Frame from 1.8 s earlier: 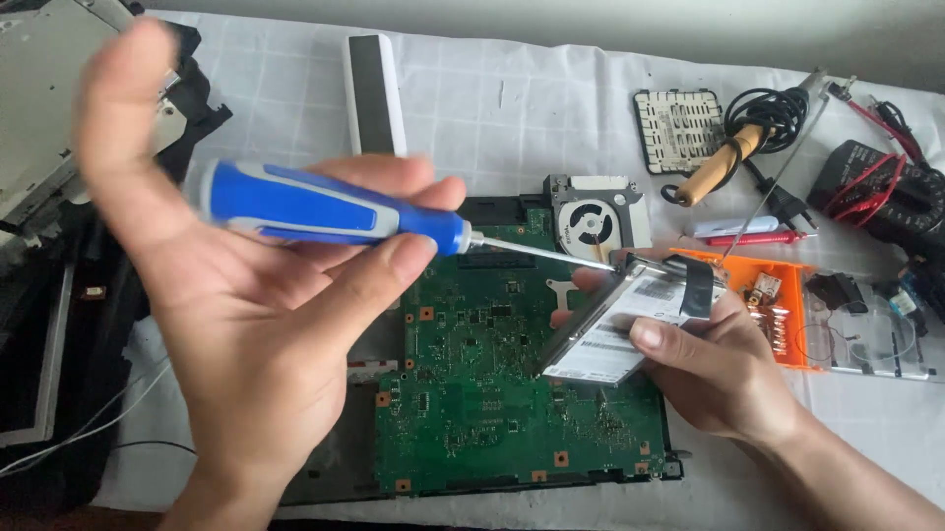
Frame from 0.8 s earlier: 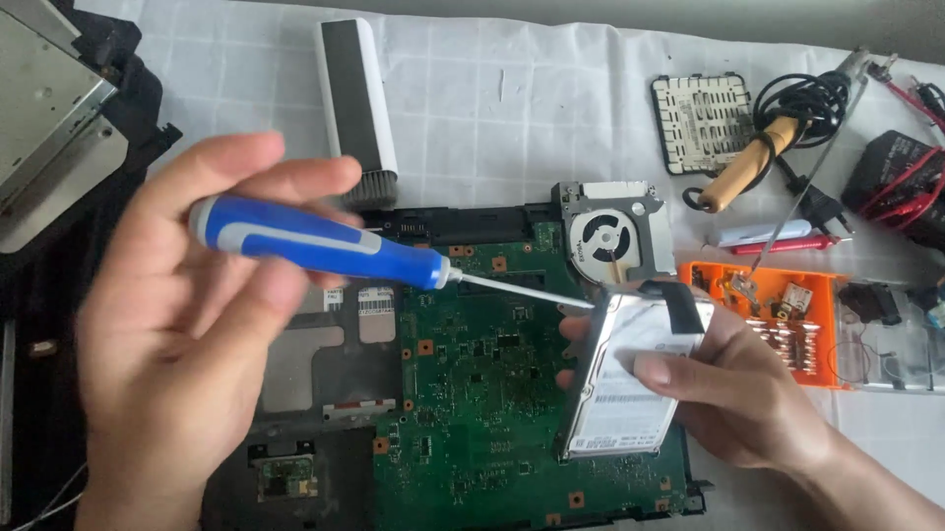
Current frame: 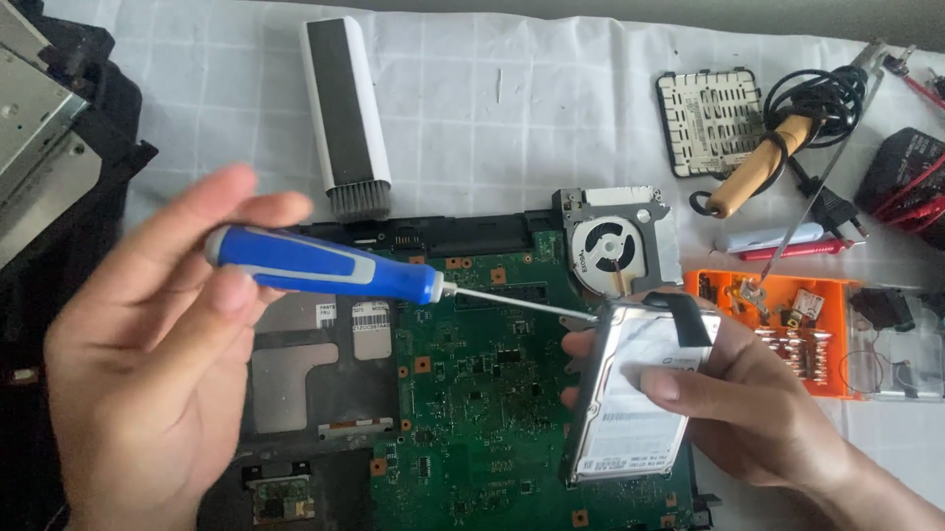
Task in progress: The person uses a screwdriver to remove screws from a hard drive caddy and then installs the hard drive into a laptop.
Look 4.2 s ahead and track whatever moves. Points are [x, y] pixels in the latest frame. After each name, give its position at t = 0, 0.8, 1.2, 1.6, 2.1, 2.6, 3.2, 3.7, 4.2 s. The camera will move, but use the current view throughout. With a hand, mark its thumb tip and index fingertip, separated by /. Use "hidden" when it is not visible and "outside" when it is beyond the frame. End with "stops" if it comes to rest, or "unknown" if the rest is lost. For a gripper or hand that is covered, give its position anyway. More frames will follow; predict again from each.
blue and grey screwdriver: [403, 282] [410, 277] [408, 281] [409, 278] [411, 287] [412, 296] [410, 303] [407, 303] [407, 331]
left hand: [240, 290]/[238, 180] [242, 290]/[237, 180] [241, 292]/[245, 188] [240, 281]/[257, 187] [226, 287]/[260, 199] [266, 302]/[289, 234] [264, 322]/[276, 242] [251, 328]/[256, 194] [327, 312]/[334, 307]
right hand: [645, 377]/[604, 336] [649, 370]/[607, 330] [647, 372]/[605, 332] [647, 372]/[608, 333] [649, 369]/[606, 327] [647, 372]/[607, 331] [650, 371]/[606, 336] [658, 376]/[604, 344] [642, 391]/[611, 358]

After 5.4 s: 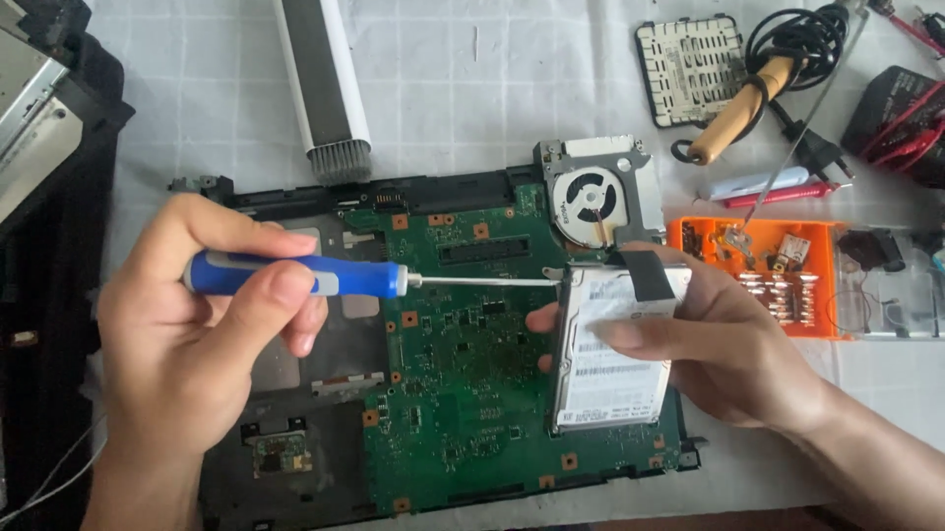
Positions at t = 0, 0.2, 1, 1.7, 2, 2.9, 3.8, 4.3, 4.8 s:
blue and grey screwdriver: [374, 279] [374, 280] [362, 286] [373, 278] [383, 216] [451, 298] [588, 266] hidden hidden
hard drive in metal caddy: [620, 347] [619, 345] [613, 346] [629, 342] [659, 326] [600, 329] [765, 219] outside outside
left hand: [295, 268]/[296, 262] [297, 271]/[294, 260] [292, 272]/[287, 268] [294, 270]/[293, 254] [324, 278]/[341, 219] [437, 341]/[451, 274] [653, 303]/[660, 207] [712, 238]/[718, 216] [657, 236]/[661, 250]
right hand: [619, 336]/[581, 255] [615, 334]/[570, 261] [609, 340]/[589, 323] [629, 327]/[579, 295] [676, 302]/[610, 282] [637, 352]/[585, 252] [796, 255]/[771, 209] outside outside

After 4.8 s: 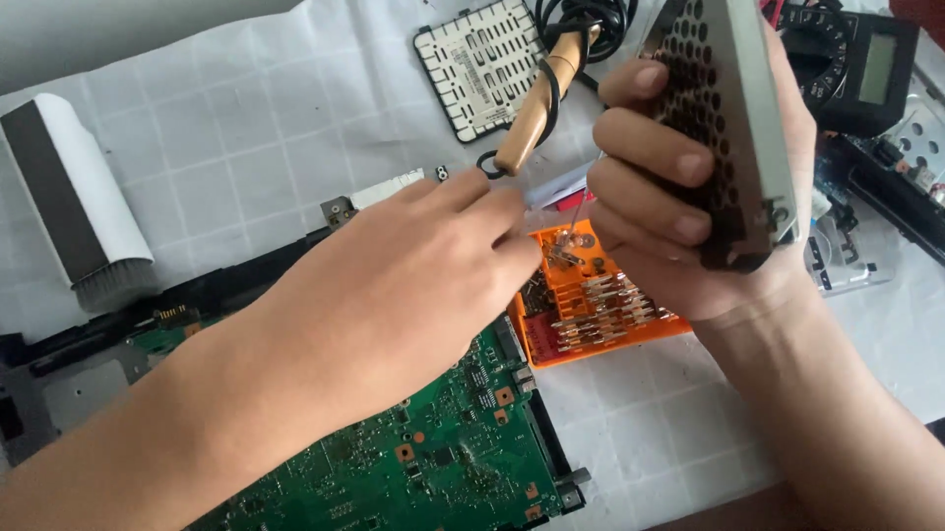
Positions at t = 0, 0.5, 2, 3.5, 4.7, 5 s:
hard drive in metal caddy: [723, 125] [693, 134] [694, 146] [695, 133] stops
left hand: [472, 282]/[478, 297] [520, 308]/[488, 340] [511, 304]/[520, 292] [485, 263]/[518, 251] [500, 258]/[520, 252] [497, 264]/[507, 268]
right hand: [746, 16]/[658, 93] [699, 41]/[630, 112] [700, 52]/[633, 119] [702, 53]/[639, 121] [700, 61]/[639, 121] [704, 61]/[640, 123]

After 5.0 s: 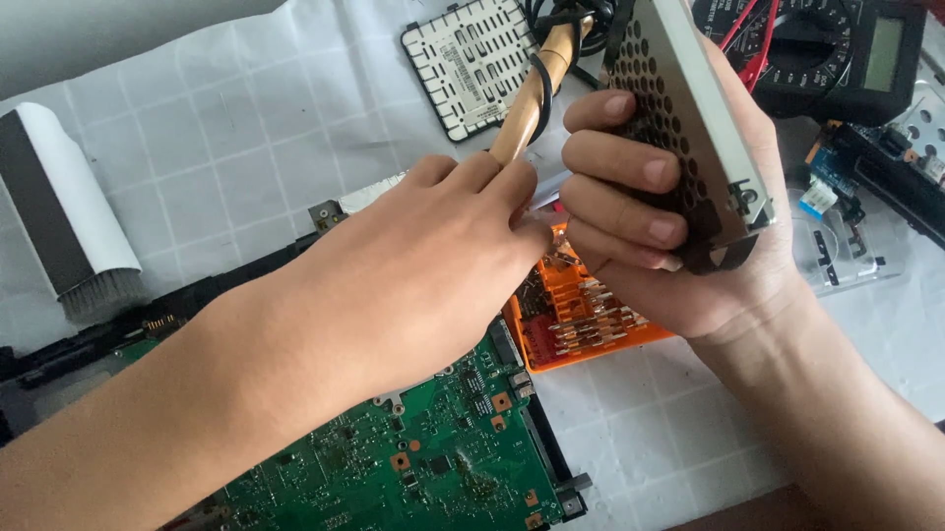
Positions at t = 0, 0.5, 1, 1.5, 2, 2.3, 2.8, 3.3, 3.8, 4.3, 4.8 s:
hard drive in metal caddy: [688, 125] [691, 124] [691, 121] [685, 121] [570, 221] [598, 218] [604, 240] [402, 306] [467, 384] [442, 441] [427, 459]
small screw: hidden hidden hidden hidden hidden [342, 392] [278, 399] [203, 436] [135, 510] hidden hidden
left hand: [489, 266]/[499, 270] [488, 267]/[507, 276] [499, 268]/[528, 269] [496, 258]/[507, 282] [428, 379]/[397, 371] [322, 398]/[320, 387] [260, 397]/[251, 420] [200, 446]/[175, 436] [127, 523]/[110, 511] [177, 514]/[139, 500] [200, 498]/[159, 503]
right hand: [693, 50]/[628, 118] [684, 23]/[625, 115] [687, 19]/[629, 115] [682, 31]/[622, 117] [553, 105]/[525, 225] [565, 127]/[539, 225] [579, 199]/[523, 234] [421, 377]/[382, 273] [466, 396]/[420, 374] [460, 442]/[421, 419] [466, 466]/[409, 431]

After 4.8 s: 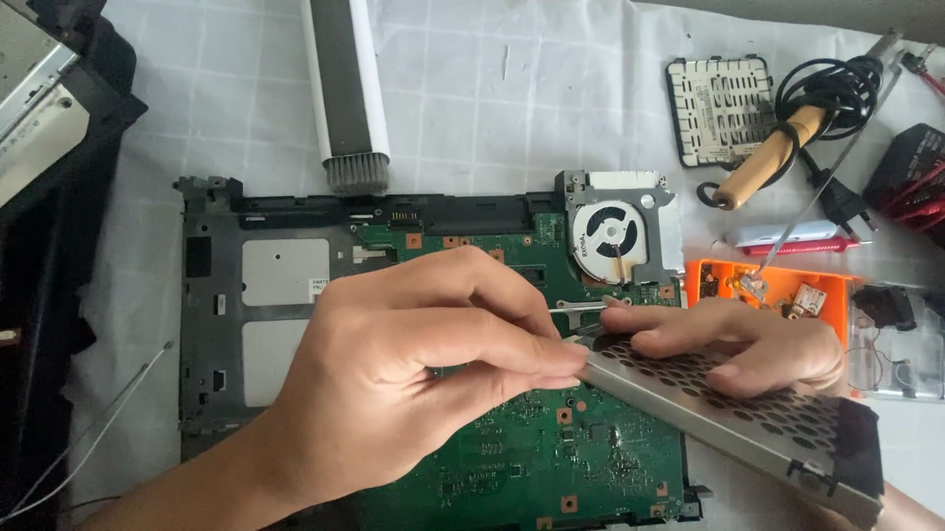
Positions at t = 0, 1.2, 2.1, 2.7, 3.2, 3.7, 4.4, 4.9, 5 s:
blue and grey screwdriver: [447, 320] [447, 320] [447, 320] [447, 320] [447, 320] hidden hidden [484, 313] [474, 304]
hard drive in metal caddy: [731, 410] [674, 313] [637, 329] [645, 316] [652, 309] [646, 316] [646, 301] [829, 263] [820, 267]
left hand: [558, 373]/[574, 360] [583, 395]/[574, 358] [645, 481]/[638, 445] [623, 421]/[629, 354] [646, 464]/[648, 356] [643, 434]/[630, 420] [605, 442]/[590, 464] [489, 337]/[485, 306] [483, 326]/[479, 303]
right hand: [781, 425]/[719, 382] [664, 379]/[640, 313] [689, 378]/[604, 299] [696, 368]/[617, 271] [703, 360]/[625, 279] [695, 372]/[622, 285] [685, 362]/[634, 270] [787, 342]/[752, 266] [779, 341]/[749, 259]

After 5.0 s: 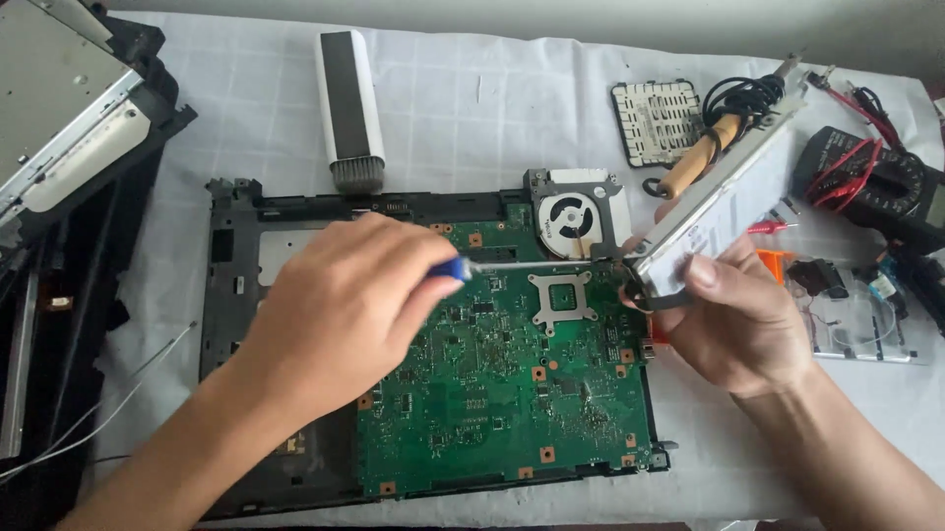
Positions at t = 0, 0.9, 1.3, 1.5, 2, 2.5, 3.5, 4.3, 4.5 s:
blue and grey screwdriver: [449, 268] [421, 277] [420, 283] [419, 285] [504, 286] [408, 308] [410, 350] [503, 268] [402, 322]
hard drive in metal caddy: [712, 211] [679, 348] [674, 349] [673, 349] [659, 353] [670, 364] [632, 277] [670, 248] [654, 284]
left hand: [455, 281]/[452, 262] [438, 276]/[497, 259] [433, 280]/[502, 263] [439, 281]/[508, 264] [438, 297]/[500, 274] [409, 272]/[478, 282] [512, 339]/[447, 357] [453, 281]/[490, 258] [478, 306]/[533, 264]
right hand: [689, 272]/[664, 214] [623, 330]/[628, 316] [639, 326]/[622, 315] [635, 328]/[627, 321] [628, 337]/[607, 340] [608, 381]/[602, 331] [623, 310]/[592, 260] [641, 278]/[609, 237] [627, 324]/[585, 278]

